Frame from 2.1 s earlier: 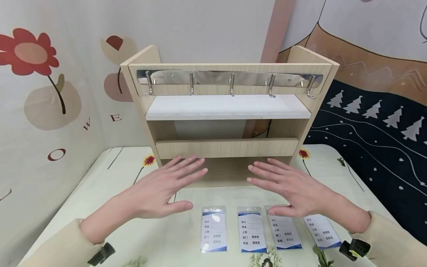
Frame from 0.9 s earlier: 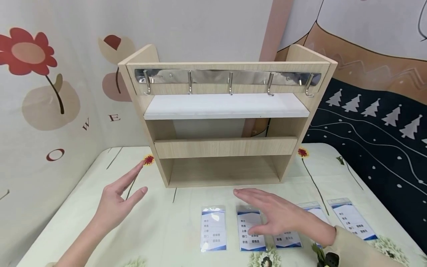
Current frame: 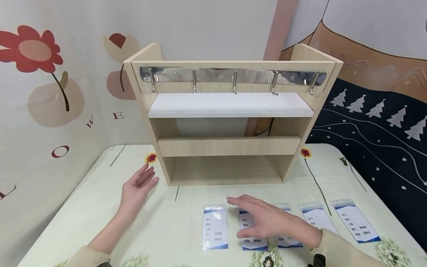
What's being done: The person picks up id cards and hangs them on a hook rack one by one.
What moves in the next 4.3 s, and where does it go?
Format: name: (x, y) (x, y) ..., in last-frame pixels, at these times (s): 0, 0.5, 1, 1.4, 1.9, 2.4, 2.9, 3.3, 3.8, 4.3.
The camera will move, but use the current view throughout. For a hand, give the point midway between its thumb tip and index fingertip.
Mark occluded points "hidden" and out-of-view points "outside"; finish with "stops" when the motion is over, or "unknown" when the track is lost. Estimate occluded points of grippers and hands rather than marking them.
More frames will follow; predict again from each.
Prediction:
left hand: (146, 171) (155, 175) (162, 176) stops
right hand: (225, 217) (220, 213) (216, 211) stops

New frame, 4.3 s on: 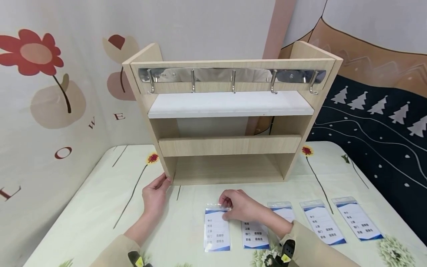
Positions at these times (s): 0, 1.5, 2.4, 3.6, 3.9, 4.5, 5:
blue and white ID card: (217, 228) (219, 204) (217, 187) (213, 168) (213, 162) (210, 152) (204, 146)
right hand: (216, 212) (220, 189) (217, 178) (213, 160) (214, 153) (211, 142) (205, 134)

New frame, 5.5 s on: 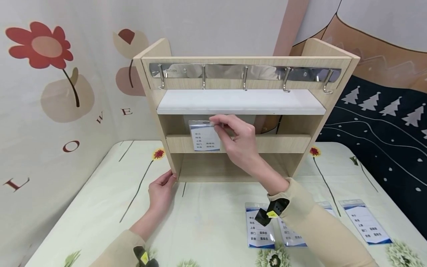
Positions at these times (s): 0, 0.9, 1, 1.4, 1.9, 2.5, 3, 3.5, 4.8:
blue and white ID card: (205, 136) (194, 120) (194, 119) (188, 115) (176, 117) (165, 112) stops
right hand: (207, 123) (198, 106) (197, 105) (190, 98) (173, 99) (161, 93) (160, 92) (160, 88) (166, 90)

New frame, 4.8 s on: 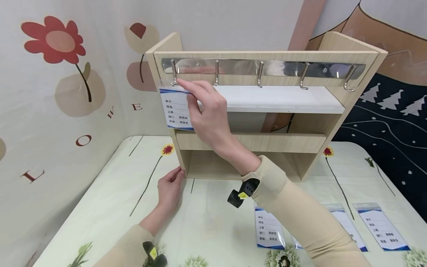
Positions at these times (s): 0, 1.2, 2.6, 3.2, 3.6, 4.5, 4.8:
right hand: (178, 86) (220, 145) (244, 186) (244, 196) (249, 201) (265, 210) (264, 212)

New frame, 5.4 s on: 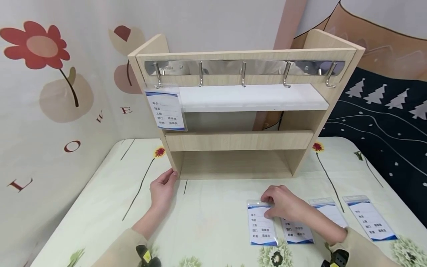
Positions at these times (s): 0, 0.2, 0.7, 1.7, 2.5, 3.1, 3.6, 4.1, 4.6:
blue and white ID card: (262, 223) (261, 227) (261, 229) (262, 225) (254, 211) (250, 200) (248, 192) (247, 184) (248, 168)
right hand: (257, 210) (256, 214) (256, 216) (258, 205) (251, 193) (251, 186) (251, 180) (251, 171) (254, 155)

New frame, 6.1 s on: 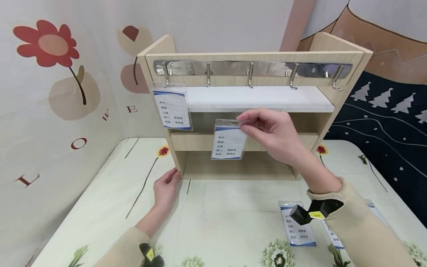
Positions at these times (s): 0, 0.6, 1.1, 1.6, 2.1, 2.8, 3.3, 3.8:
blue and white ID card: (230, 140) (216, 122) (206, 112) (204, 106) (204, 107) (202, 108) (210, 107) (210, 107)
right hand: (235, 126) (221, 107) (209, 92) (209, 87) (208, 87) (209, 90) (224, 119) (247, 158)

